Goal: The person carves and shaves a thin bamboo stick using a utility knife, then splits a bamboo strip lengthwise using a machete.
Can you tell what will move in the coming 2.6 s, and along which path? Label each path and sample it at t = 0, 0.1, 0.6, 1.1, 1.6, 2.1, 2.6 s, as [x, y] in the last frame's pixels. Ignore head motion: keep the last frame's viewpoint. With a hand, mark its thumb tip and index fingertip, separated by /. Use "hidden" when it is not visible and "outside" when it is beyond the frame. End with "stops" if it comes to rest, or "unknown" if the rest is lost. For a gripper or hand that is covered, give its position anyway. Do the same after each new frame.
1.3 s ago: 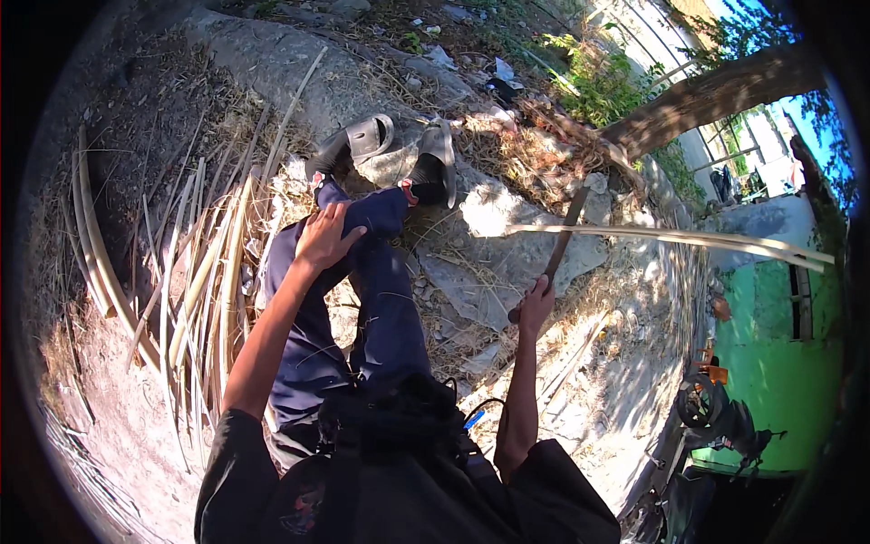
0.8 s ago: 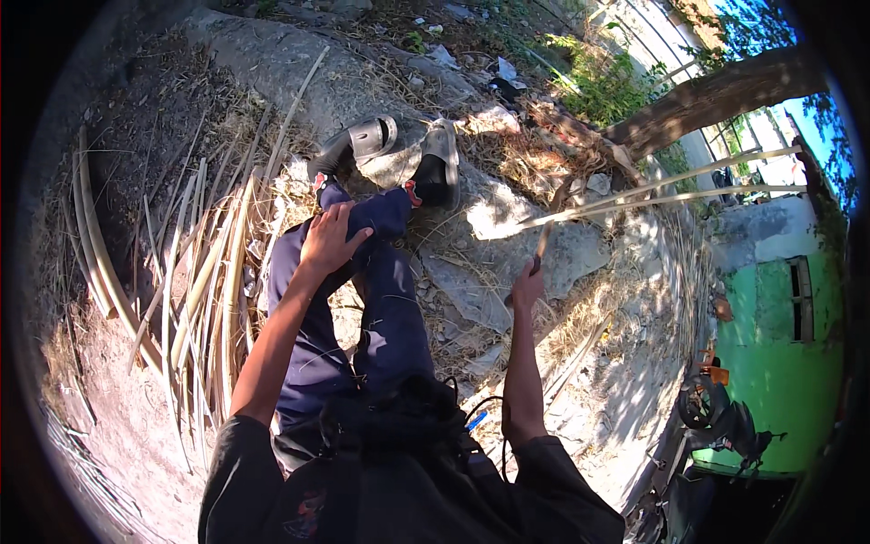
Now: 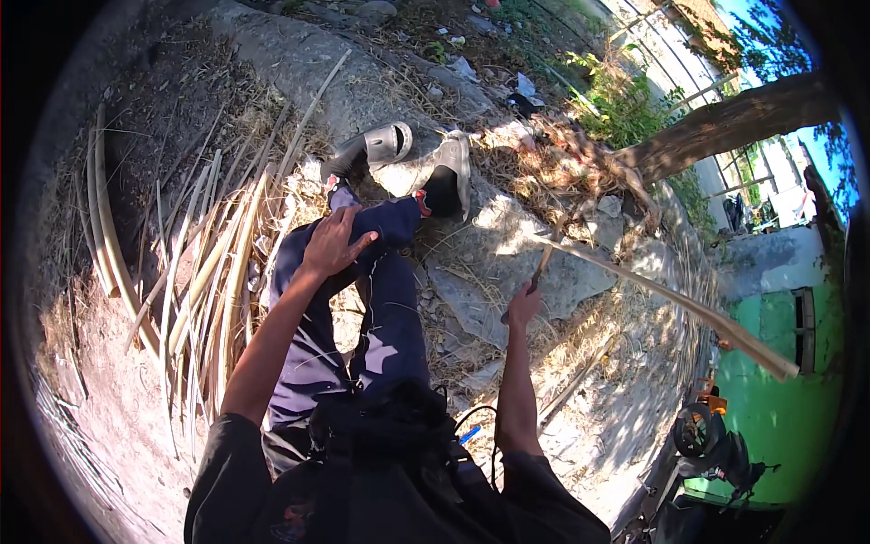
machete: [537, 276] [538, 276] [558, 299] [542, 283] [596, 274] [564, 267] [534, 270]
long partly split bamboo strip: [659, 290] [647, 333] [655, 357] [674, 281] [718, 306] [701, 292] [636, 343]
right hand: [527, 275]/[529, 280] [532, 279]/[533, 286] [556, 311]/[550, 322] [531, 301]/[527, 310] [578, 299]/[570, 306] [556, 280]/[551, 290] [532, 269]/[527, 282]

